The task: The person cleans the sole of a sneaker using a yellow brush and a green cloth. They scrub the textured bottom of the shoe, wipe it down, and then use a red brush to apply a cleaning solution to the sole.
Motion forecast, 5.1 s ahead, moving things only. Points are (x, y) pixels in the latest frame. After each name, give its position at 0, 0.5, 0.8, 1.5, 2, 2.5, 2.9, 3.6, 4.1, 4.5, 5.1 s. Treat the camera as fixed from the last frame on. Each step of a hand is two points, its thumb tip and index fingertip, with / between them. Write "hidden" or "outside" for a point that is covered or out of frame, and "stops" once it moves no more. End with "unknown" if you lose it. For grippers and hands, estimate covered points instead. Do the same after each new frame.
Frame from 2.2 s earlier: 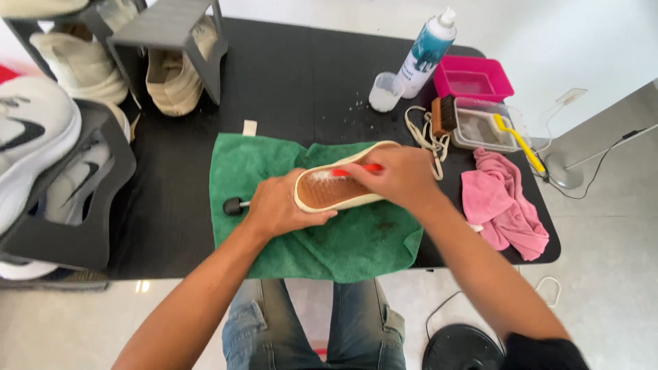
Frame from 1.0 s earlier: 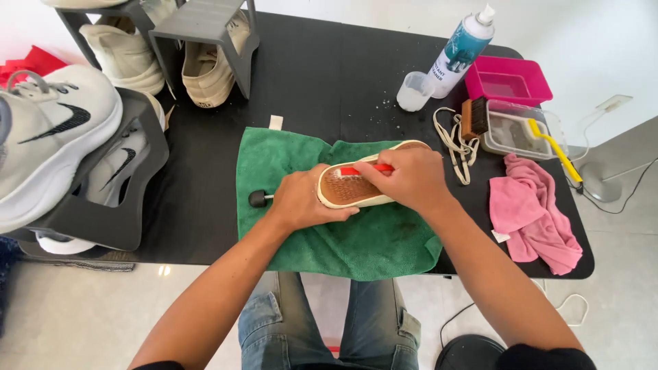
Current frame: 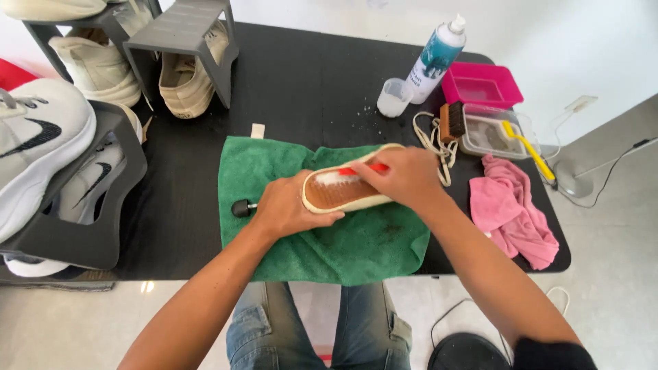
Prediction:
red brush: (366, 170) (344, 165) (357, 167) (370, 163) (339, 168) (369, 163) (366, 162) (354, 160) (377, 162) (360, 168) (377, 164)
right hand: (353, 164)/(386, 171) (336, 166)/(374, 172) (343, 166)/(379, 171) (354, 167)/(387, 172) (330, 167)/(367, 172) (353, 165)/(388, 171) (346, 165)/(381, 171) (343, 164)/(375, 168) (358, 160)/(391, 166) (345, 165)/(376, 173) (360, 166)/(393, 175)

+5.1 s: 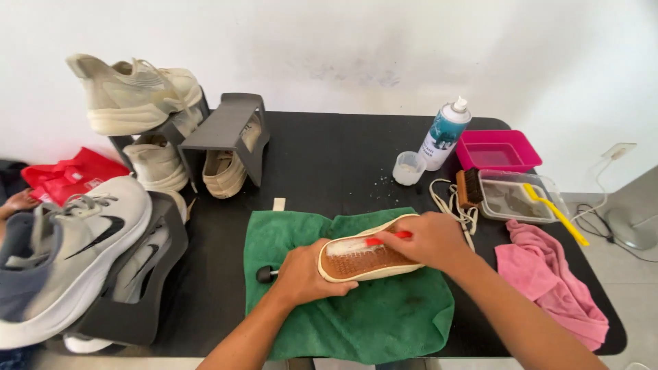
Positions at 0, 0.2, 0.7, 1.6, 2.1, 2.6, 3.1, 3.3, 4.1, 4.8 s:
red brush: (392, 237) (367, 239) (384, 228) (351, 240) (366, 236) (377, 240) (355, 238) (377, 239) (363, 269) (354, 276)
left hand: (352, 287)/(341, 251) (353, 290)/(337, 250) (349, 289)/(333, 246) (348, 286)/(332, 248) (349, 287)/(334, 245) (349, 288)/(332, 246) (353, 286)/(335, 248) (354, 287)/(336, 248) (360, 295)/(341, 258) (365, 301)/(342, 260)
right hand: (375, 239)/(409, 248) (357, 239)/(390, 244) (372, 237)/(402, 240) (345, 239)/(378, 245) (358, 238)/(387, 241) (358, 234)/(394, 243) (347, 236)/(380, 243) (361, 238)/(392, 243) (367, 285)/(384, 295) (349, 282)/(363, 302)

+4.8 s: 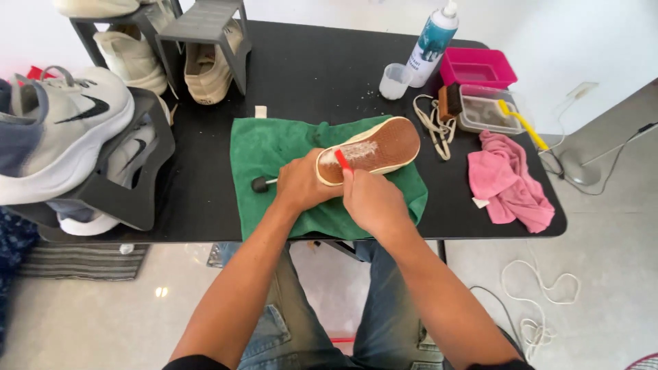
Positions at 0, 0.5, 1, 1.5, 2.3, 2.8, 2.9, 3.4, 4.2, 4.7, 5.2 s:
cream sneaker with brown sole: (368, 151) (365, 149) (368, 146) (365, 150) (365, 146) (367, 145) (364, 136) (365, 147) (363, 142) stops
red brush: (344, 164) (335, 159) (340, 149) (346, 162) (344, 163) (337, 151) (339, 153) (342, 157) (334, 146) (331, 147) (342, 156)
left hand: (354, 185)/(332, 157) (347, 180)/(327, 158) (352, 184)/(327, 159) (353, 181)/(325, 155) (351, 180)/(326, 160) (348, 179)/(326, 157) (348, 180)/(326, 156) (352, 177)/(326, 157) (344, 173)/(322, 159) (346, 177)/(326, 158) (350, 180)/(326, 158)
right hand: (341, 166)/(351, 190) (335, 160)/(342, 182) (342, 161)/(344, 185) (342, 159)/(353, 182) (340, 162)/(350, 189) (332, 156)/(343, 183) (333, 159)/(345, 187) (340, 159)/(349, 183) (331, 150)/(342, 172) (328, 148)/(338, 178) (339, 159)/(350, 185)

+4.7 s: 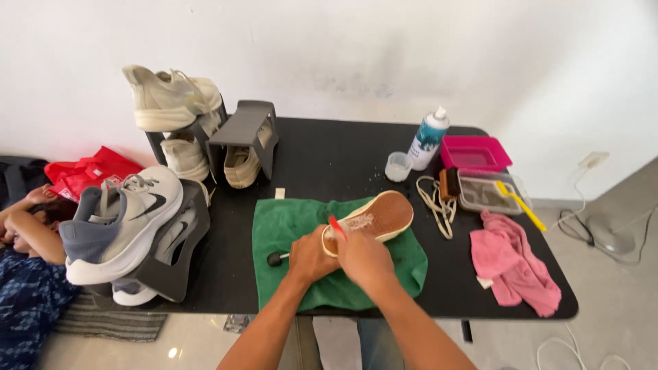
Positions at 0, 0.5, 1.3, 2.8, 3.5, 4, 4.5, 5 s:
red brush: (338, 229) (349, 237) (358, 217) (482, 196) (497, 180) (497, 187) (472, 193) (411, 203)
left hand: (352, 255)/(336, 236) (356, 258)/(336, 235) (355, 257)/(331, 234) (351, 262)/(331, 231) (350, 266)/(329, 231) (349, 264)/(327, 225) (350, 263)/(319, 217) (353, 256)/(334, 214)
right hand: (335, 232)/(345, 256) (345, 240)/(356, 262) (354, 221)/(361, 244) (492, 198)/(493, 194) (504, 193)/(500, 187) (502, 194)/(499, 189) (477, 196)/(477, 203) (415, 204)/(424, 219)

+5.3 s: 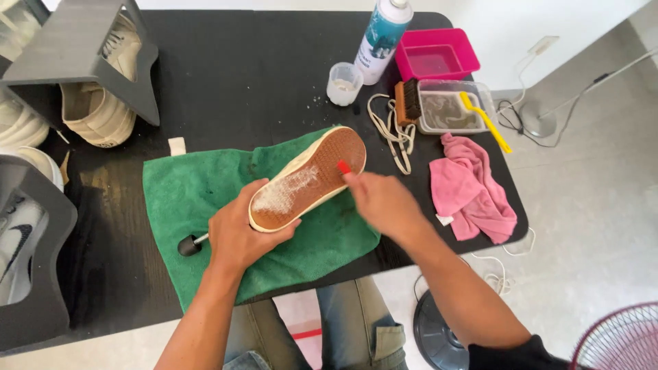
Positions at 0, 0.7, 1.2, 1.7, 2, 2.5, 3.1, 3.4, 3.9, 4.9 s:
red brush: (347, 172) (340, 169) (324, 177) (338, 148) (290, 196) (350, 130) (319, 168) (317, 167) (328, 138) (320, 170)
left hand: (296, 224)/(265, 179) (304, 231)/(266, 189) (304, 231)/(267, 190) (303, 233)/(266, 192) (304, 236)/(267, 195) (302, 233)/(267, 194) stops
right hand: (348, 174)/(365, 196) (333, 176)/(346, 199) (319, 177)/(337, 197) (335, 158)/(349, 172) (294, 199)/(311, 211) (345, 143)/(365, 161) (316, 168)/(340, 185) (318, 171)/(343, 190) (326, 144)/(349, 162) (317, 178)/(329, 192)

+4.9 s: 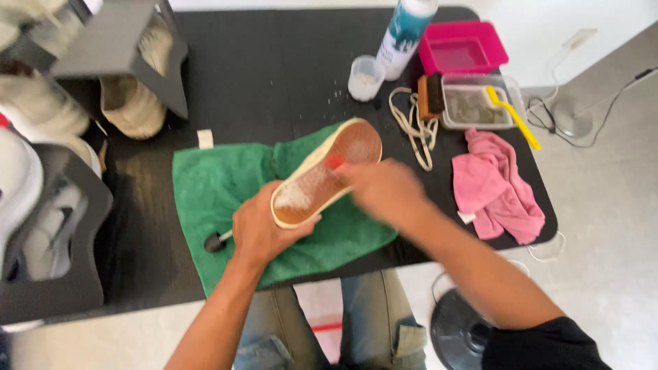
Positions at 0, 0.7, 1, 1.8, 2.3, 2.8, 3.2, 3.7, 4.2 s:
cream sneaker with brown sole: (327, 173) (331, 170) (331, 174) (329, 172) (330, 175) (330, 176) (324, 175) (324, 181) (319, 184)
red brush: (338, 164) (311, 189) (332, 185) (323, 190) (334, 181) (386, 144) (362, 142) (385, 135) (430, 156)
right hand: (335, 172)/(347, 187) (310, 205)/(339, 219) (324, 197)/(347, 218) (323, 198)/(344, 215) (341, 186)/(359, 204) (369, 158)/(385, 181) (355, 147)/(366, 167) (393, 137)/(398, 163) (431, 133)/(426, 150)

